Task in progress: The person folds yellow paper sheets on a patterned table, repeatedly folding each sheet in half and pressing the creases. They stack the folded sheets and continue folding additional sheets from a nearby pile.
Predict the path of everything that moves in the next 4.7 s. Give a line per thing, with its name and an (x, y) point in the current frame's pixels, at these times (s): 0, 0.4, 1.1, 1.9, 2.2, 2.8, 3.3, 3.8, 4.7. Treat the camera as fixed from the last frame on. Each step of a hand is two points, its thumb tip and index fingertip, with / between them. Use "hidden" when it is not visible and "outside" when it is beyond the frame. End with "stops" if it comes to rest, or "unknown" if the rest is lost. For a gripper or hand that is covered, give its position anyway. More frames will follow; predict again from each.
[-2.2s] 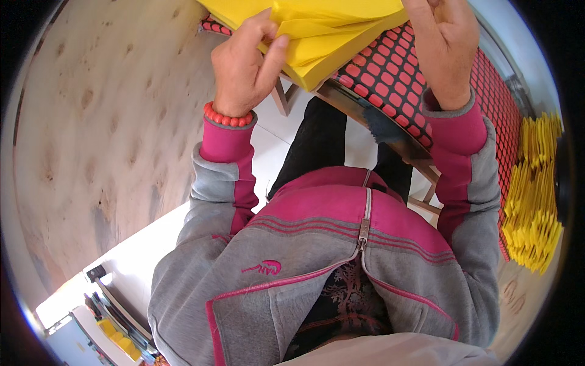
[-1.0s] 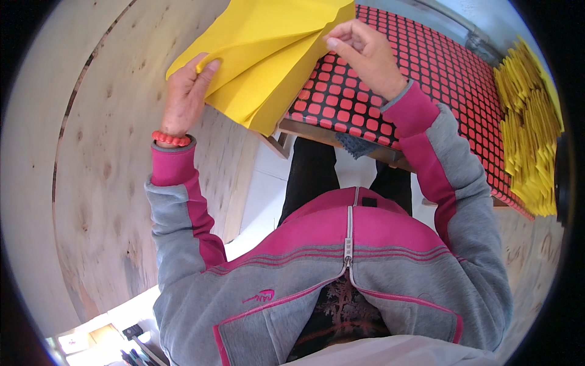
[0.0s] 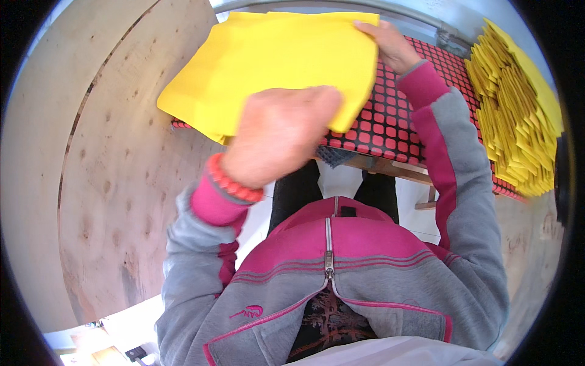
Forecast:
thin bunch of yellow paper sheets: (292, 64) (380, 93) (387, 96) (391, 98) (392, 99) (396, 100) (400, 98) (396, 98) (406, 98)
left hand: (303, 118)/(330, 99) (423, 146)/(422, 141) (387, 76)/(385, 56) (393, 84)/(381, 52) (394, 83)/(383, 54) (397, 85)/(396, 63) (392, 95)/(387, 66) (390, 94)/(383, 65) (386, 87)/(377, 61)
right hand: (353, 24)/(347, 25) (419, 64)/(415, 66) (413, 54)/(411, 54) (422, 54)/(421, 61) (419, 53)/(421, 54) (424, 68)/(431, 71) (442, 72)/(442, 83) (428, 72)/(433, 69) (458, 71)/(450, 87)

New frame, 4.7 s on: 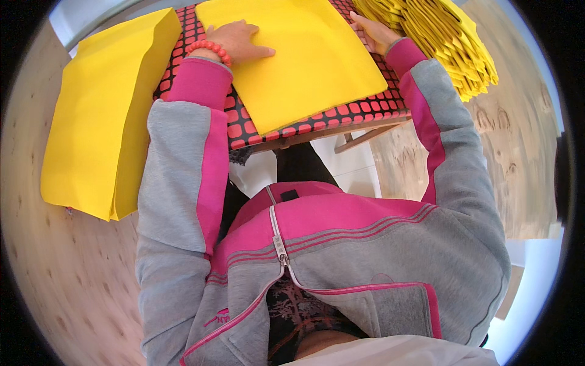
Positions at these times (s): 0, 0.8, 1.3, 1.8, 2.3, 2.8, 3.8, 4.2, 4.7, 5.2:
thin bunch of yellow paper sheets: (294, 57) (289, 54) (295, 61) (290, 59) (298, 61) (297, 58) (263, 69) (299, 65) stops
left hand: (270, 53)/(251, 30) (269, 50)/(251, 26) (268, 51)/(250, 31) (268, 52)/(248, 30) (266, 51)/(247, 31) (261, 51)/(243, 34) (329, 99)/(323, 72) (286, 101)/(284, 103) (266, 111)/(274, 101) (207, 126)/(215, 112)
right hand: (347, 12)/(340, 30) (318, 14)/(319, 13) (331, 7)/(331, 17) (323, 23)/(330, 19) (328, 6)/(327, 17) (317, 13)/(321, 16) (330, 50)/(323, 45) (345, 85)/(331, 86) (327, 118)/(321, 89) (374, 93)/(366, 88)

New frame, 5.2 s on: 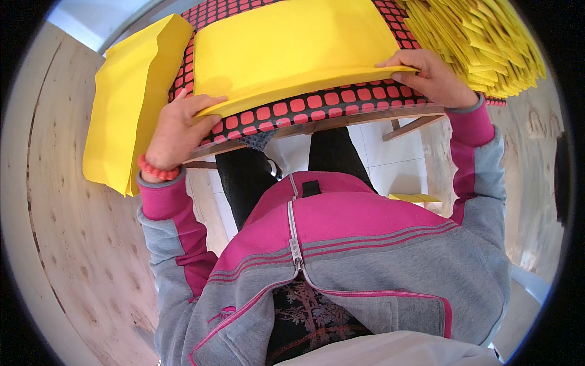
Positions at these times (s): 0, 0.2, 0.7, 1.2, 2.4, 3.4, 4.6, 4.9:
thin bunch of yellow paper sheets: (297, 53) (291, 48) (291, 43) (293, 42) (289, 41) stops
left hand: (214, 117)/(222, 103) (201, 99)/(207, 88) (194, 82)/(193, 86) (197, 77)/(193, 83) (213, 73)/(206, 62) (323, 84)/(306, 45) (326, 105)/(309, 58) (257, 113)/(235, 75)
right hand: (395, 77)/(386, 70) (390, 54)/(383, 47) (385, 36)/(388, 35) (381, 35)/(387, 32) (387, 35)/(388, 23) (367, 44)/(372, 26) (322, 92)/(318, 59) (371, 84)/(376, 56)

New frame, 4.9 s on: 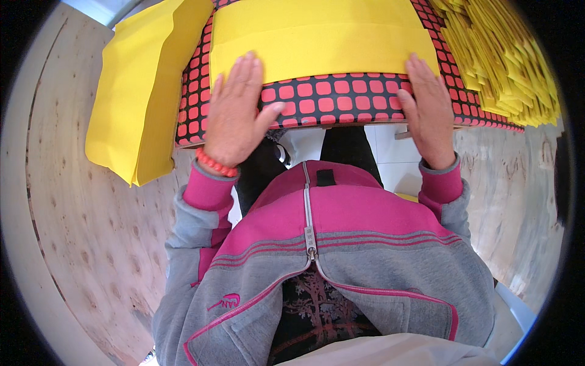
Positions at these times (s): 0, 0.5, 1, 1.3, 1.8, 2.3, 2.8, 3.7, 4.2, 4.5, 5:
thin bunch of yellow paper sheets: (320, 37) (330, 36) (330, 34) (324, 28) (329, 33) (362, 69) (340, 90) (337, 61) (333, 69) (324, 62) (323, 52)
left hand: (278, 104)/(258, 61) (324, 94)/(321, 54) (272, 83)/(270, 51) (302, 67)/(319, 40) (280, 47)/(301, 39) (286, 77)/(311, 103) (299, 128)/(311, 107) (251, 24)/(264, 11) (255, 122)/(257, 85) (234, 120)/(239, 94) (215, 83)/(218, 69)
right hand: (400, 90)/(410, 62) (338, 95)/(342, 65) (412, 89)/(430, 67) (367, 77)/(377, 44) (428, 89)/(415, 68) (370, 145)/(371, 138) (385, 165)/(399, 134) (315, 110)/(315, 102) (315, 107)/(314, 99) (341, 98)/(336, 88) (429, 79)/(424, 63)

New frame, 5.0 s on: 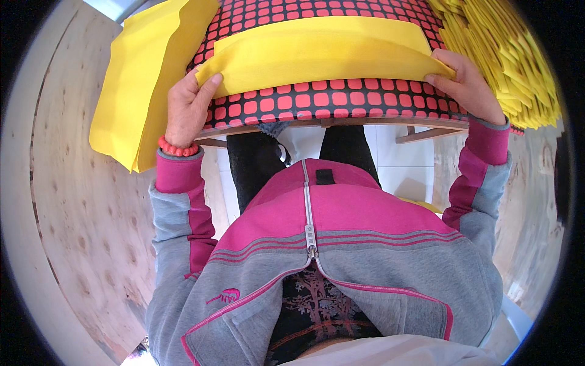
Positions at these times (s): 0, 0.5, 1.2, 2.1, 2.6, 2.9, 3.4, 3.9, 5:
thin bunch of yellow paper sheets: (322, 50) (324, 47) (333, 45) (337, 47) (345, 46) (342, 47) (340, 45) (328, 49) (319, 50)
left hand: (217, 77)/(221, 64) (218, 66)/(217, 65) (217, 65)/(207, 51) (349, 60)/(341, 31) (352, 65)/(344, 33) (353, 68)/(342, 32) (343, 57)/(343, 31) (347, 60)/(346, 31) (292, 79)/(279, 52)
right hand: (426, 78)/(422, 62) (420, 51)/(418, 43) (420, 50)/(427, 36) (417, 52)/(429, 33) (368, 94)/(383, 76) (397, 94)/(411, 80) (355, 101)/(361, 75) (382, 56)/(387, 35) (363, 57)/(368, 27)

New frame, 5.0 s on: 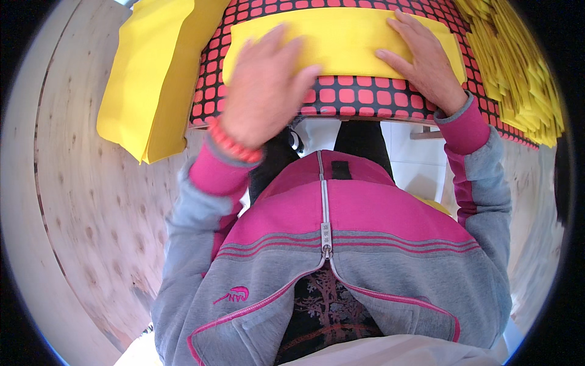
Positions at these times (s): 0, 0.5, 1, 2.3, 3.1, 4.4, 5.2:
thin bunch of yellow paper sheets: (343, 42) (345, 43) (348, 40) (342, 43) (351, 53) outside (335, 9)
left hand: (314, 72)/(301, 42) (341, 41)/(318, 3) (300, 47)/(273, 15) (355, 47)/(329, 7) (350, 140)/(365, 136) outside outside
right hand: (388, 53)/(394, 22) (383, 52)/(392, 19) (358, 34)/(372, 9) (430, 33)/(429, 14) (430, 52)/(437, 39) unknown

